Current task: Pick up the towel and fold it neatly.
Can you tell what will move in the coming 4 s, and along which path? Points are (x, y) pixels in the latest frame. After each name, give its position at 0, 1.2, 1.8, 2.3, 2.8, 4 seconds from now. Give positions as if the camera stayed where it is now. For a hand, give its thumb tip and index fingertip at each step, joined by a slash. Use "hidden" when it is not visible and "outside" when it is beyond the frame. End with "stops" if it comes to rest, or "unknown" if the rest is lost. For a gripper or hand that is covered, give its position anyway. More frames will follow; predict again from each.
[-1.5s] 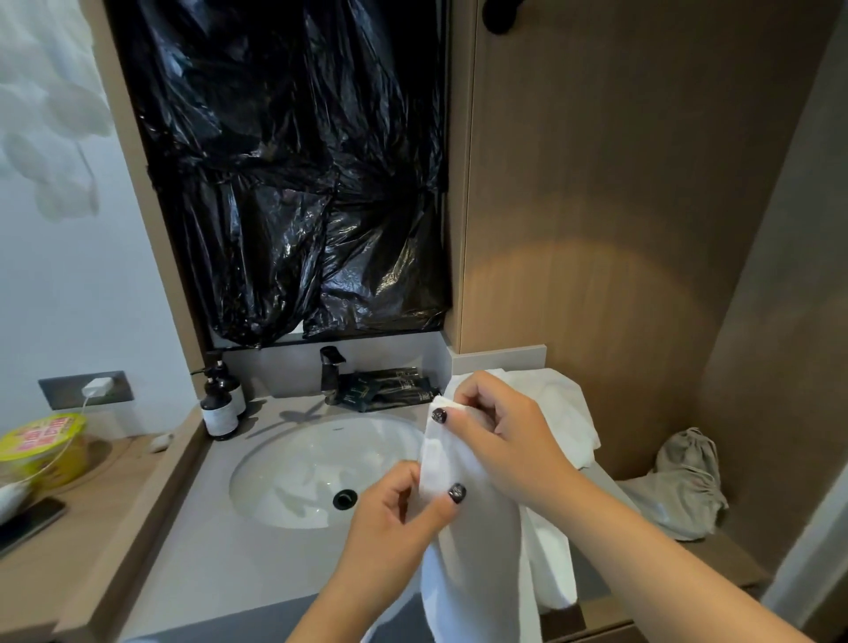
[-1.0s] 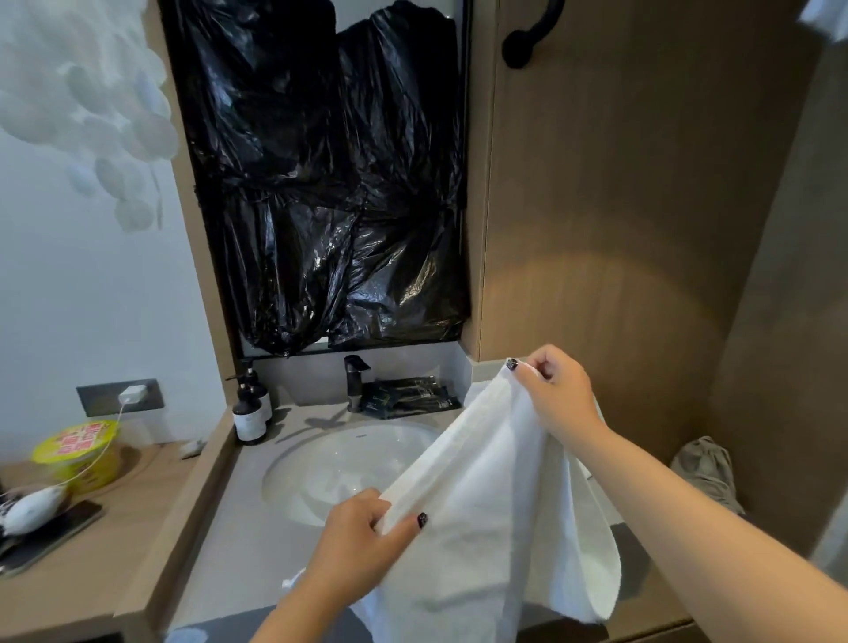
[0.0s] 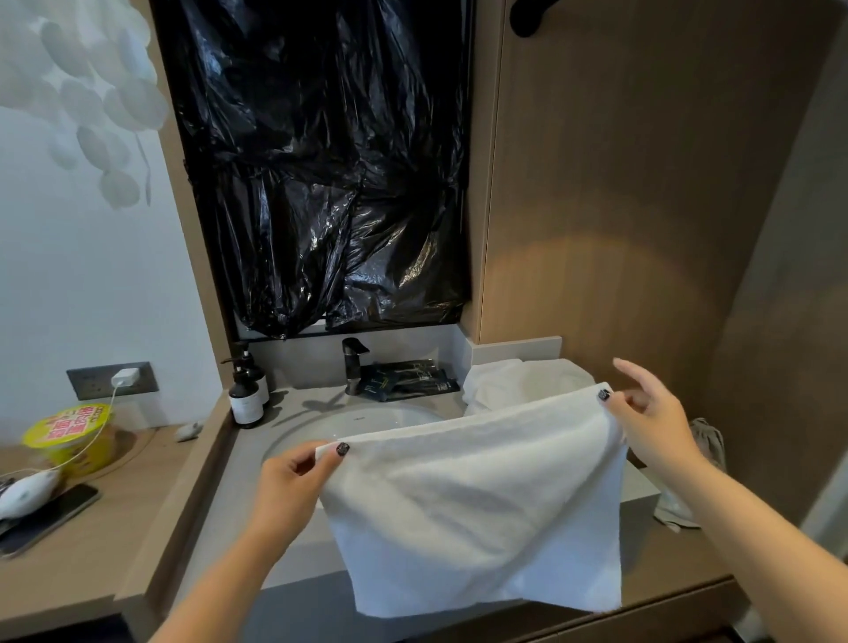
white hand towel: (480, 501) (516, 485) (516, 489) (513, 485) (509, 487) (515, 492)
left hand: (341, 448)/(348, 457) (424, 430)/(420, 428) (489, 479)/(475, 460) (495, 480)/(479, 461) (487, 475)/(466, 455) (456, 515)/(442, 500)
right hand: (603, 391)/(605, 368) (612, 404)/(604, 398) (540, 461)/(532, 432) (525, 477)/(516, 450) (510, 484)/(500, 472) (481, 515)/(475, 498)

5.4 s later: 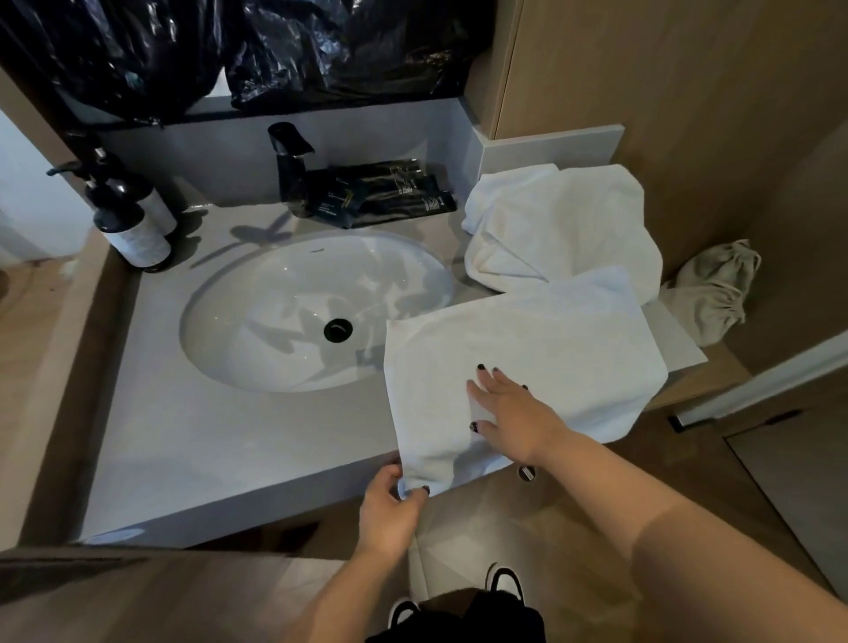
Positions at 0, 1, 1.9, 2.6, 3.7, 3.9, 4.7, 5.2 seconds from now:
white hand towel: (517, 369) (542, 413) (567, 421) (572, 416) (626, 425) (694, 432) (732, 506) (572, 346)
left hand: (425, 488)/(414, 472) (442, 530)/(446, 535) (479, 487)/(493, 481) (463, 505)/(461, 484) (390, 445)/(395, 419) (382, 361)/(388, 353) (434, 377)/(445, 379) (391, 271)/(386, 267)
right hand: (478, 416)/(468, 375) (476, 417)/(467, 376) (566, 497)/(548, 517) (663, 478)/(686, 495) (786, 418)/(778, 416) outside/(847, 330) outside (695, 220)/(690, 225)

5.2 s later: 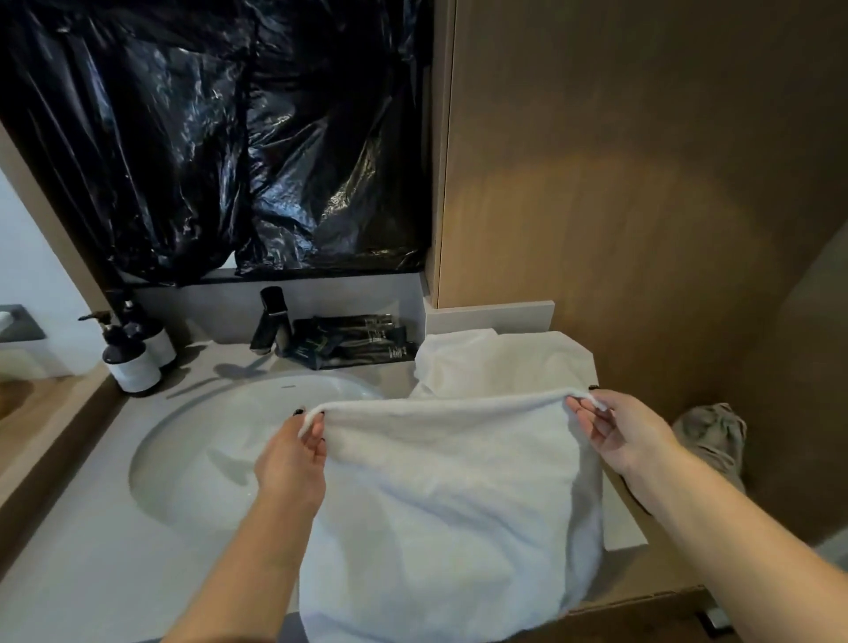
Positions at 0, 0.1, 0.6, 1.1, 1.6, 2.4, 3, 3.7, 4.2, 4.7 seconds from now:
white hand towel: (450, 510) (448, 493) (434, 471) (443, 484) (460, 484) (447, 491) (439, 500) (446, 539) (430, 546) (397, 572)
left hand: (310, 417)/(309, 413) (315, 410)/(318, 406) (398, 459)/(395, 407) (425, 484)/(417, 439) (453, 470)/(443, 420) (416, 501)/(408, 467) (370, 523)/(366, 482) outside outside (308, 638)/(328, 642)
right hand: (586, 393)/(580, 398) (573, 385)/(569, 390) (470, 452)/(457, 411) (469, 485)/(461, 445) (483, 464)/(484, 418) (489, 481)/(493, 436) (472, 516)/(488, 470) outside/(479, 629) outside outside

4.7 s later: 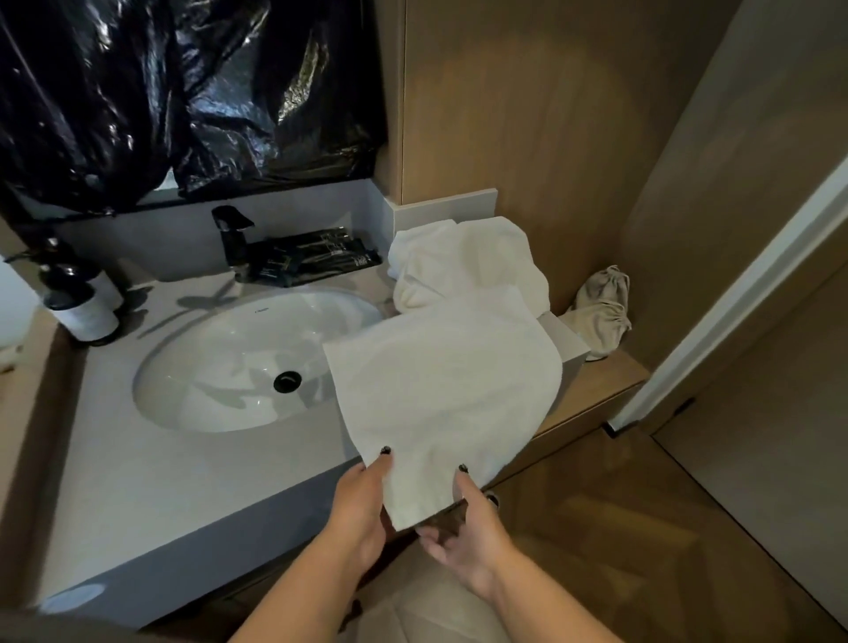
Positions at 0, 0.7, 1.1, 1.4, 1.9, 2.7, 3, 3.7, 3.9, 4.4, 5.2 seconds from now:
white hand towel: (444, 395) (441, 402) (448, 398) (445, 374) (436, 361) (442, 356) (439, 358) (441, 351) (441, 350) (436, 358) (420, 348)
left hand: (393, 452)/(407, 453) (366, 454)/(367, 450) (345, 457)/(360, 441) (327, 440)/(340, 407) (327, 345)/(319, 376) (349, 353)/(341, 345) (342, 341)/(341, 348) (335, 317)/(336, 337) (343, 320)/(336, 322) (351, 331)/(349, 346) (299, 316)/(295, 332)
right hand: (449, 472)/(432, 489) (521, 444)/(529, 444) (592, 422)/(590, 407) (582, 379)/(581, 369) (527, 312)/(529, 317) (514, 316)/(512, 312) (513, 306)/(513, 308) (501, 306)/(507, 306) (499, 304)/(510, 299) (501, 311)/(510, 313) (534, 322)/(544, 310)

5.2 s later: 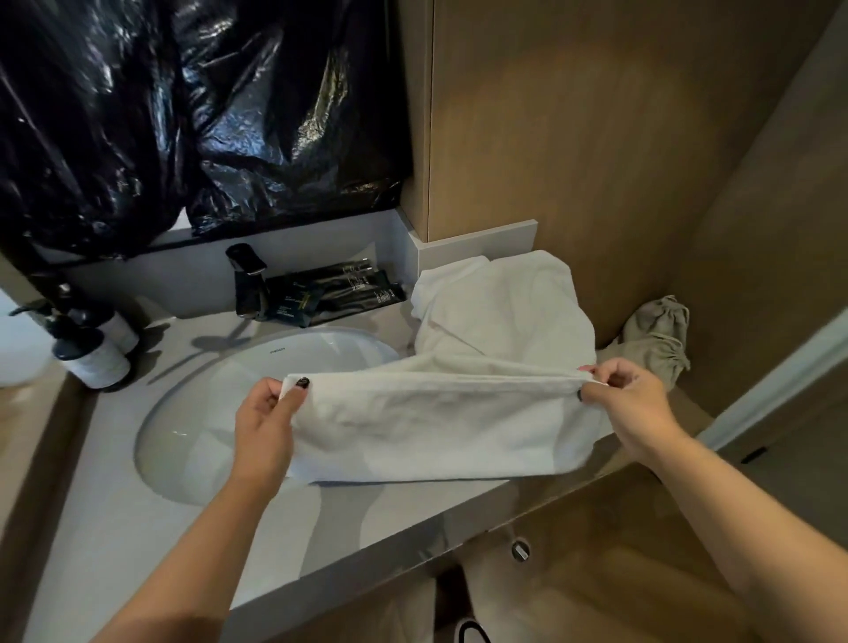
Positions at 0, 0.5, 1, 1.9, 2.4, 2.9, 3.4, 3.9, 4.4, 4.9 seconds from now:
white hand towel: (440, 424) (459, 484) (481, 442) (486, 436) (484, 441) (487, 433) (489, 440) (491, 438) (477, 443) (481, 443)
left hand: (302, 386)/(295, 407) (328, 434)/(316, 453) (352, 409)/(349, 423) (453, 428)/(423, 391) (473, 428)/(440, 407) (435, 430)/(390, 404) (440, 454)/(410, 417) (408, 467)/(387, 431) (418, 495)/(437, 443) (408, 563)/(436, 477)
right hand: (579, 397)/(593, 387) (577, 417)/(582, 404) (561, 366)/(575, 360) (527, 410)/(522, 370) (492, 451)/(483, 420) (541, 414)/(543, 374) (532, 445)/(530, 400) (444, 470)/(431, 431) (486, 473)/(482, 422) (553, 483)/(500, 443)

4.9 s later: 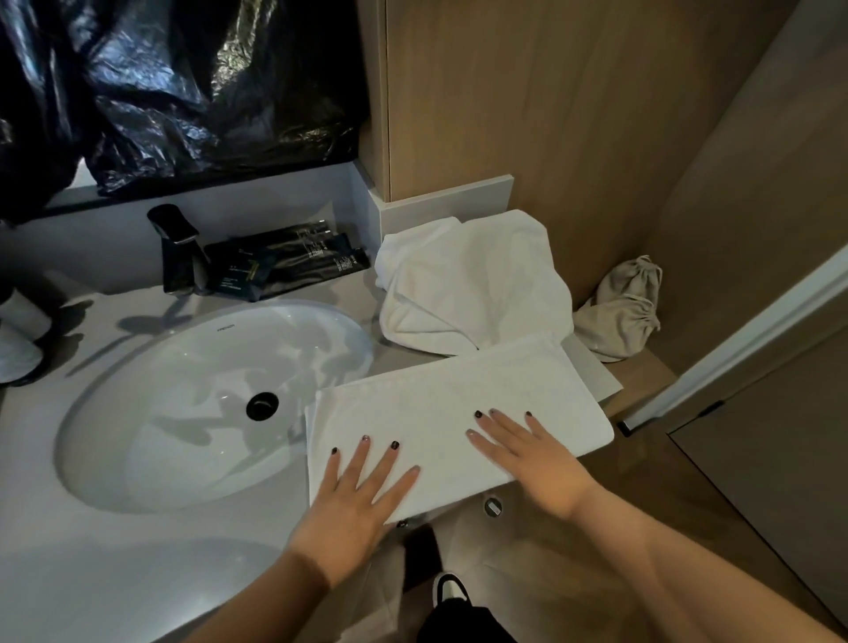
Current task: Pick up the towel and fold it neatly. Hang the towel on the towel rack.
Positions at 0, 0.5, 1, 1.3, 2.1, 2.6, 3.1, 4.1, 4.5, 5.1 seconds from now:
white hand towel: (453, 424) (453, 413) (449, 388) (453, 391) (456, 386) (453, 390) (451, 392) (447, 392) (468, 394) (471, 255)
left hand: (377, 554)/(406, 464) (339, 474)/(357, 466) (313, 391)/(307, 409) (321, 383)/(300, 389) (350, 382)/(332, 371) (402, 382)/(378, 359) (400, 386)/(364, 394) (377, 383)/(359, 387) (378, 381)/(375, 350) (502, 221)/(508, 216)
right hand: (528, 462)/(473, 425) (600, 417)/(560, 400) (568, 355)/(565, 356) (561, 348)/(565, 351) (546, 341)/(557, 336) (429, 396)/(419, 362) (498, 384)/(499, 345) (514, 351)/(561, 340) (539, 361)/(558, 353) (537, 116)/(557, 59)

